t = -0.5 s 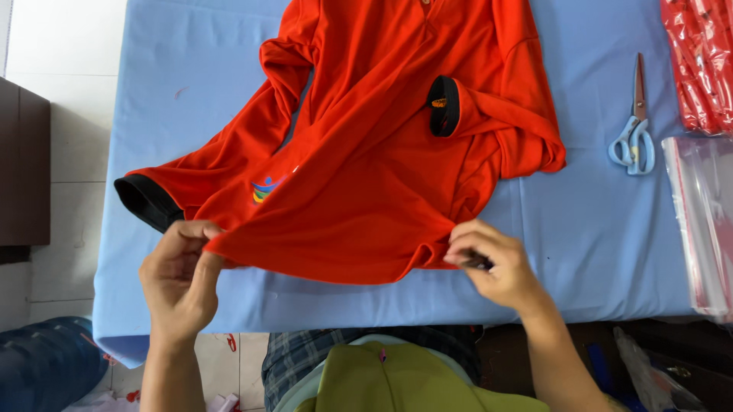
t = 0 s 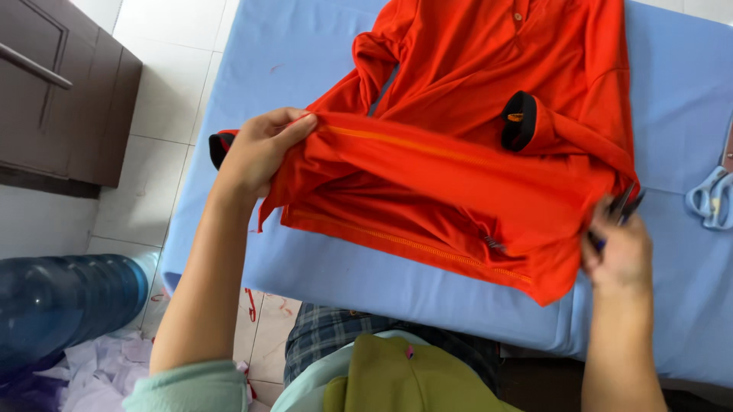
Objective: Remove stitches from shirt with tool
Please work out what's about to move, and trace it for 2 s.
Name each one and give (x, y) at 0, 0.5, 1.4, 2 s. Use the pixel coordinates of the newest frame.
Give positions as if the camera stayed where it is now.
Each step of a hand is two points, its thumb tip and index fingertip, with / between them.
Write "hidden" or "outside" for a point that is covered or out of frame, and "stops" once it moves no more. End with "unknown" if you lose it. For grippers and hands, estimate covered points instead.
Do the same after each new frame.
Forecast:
small dark thread snips: (616, 217) (600, 179) (624, 181) (595, 185)
left hand: (313, 120)/(315, 133) (297, 155)/(305, 140) (289, 304)/(297, 314) (210, 238)/(225, 224)
right hand: (583, 220)/(598, 225) (574, 171)/(571, 164) (590, 165)/(589, 170) (555, 173)/(565, 170)

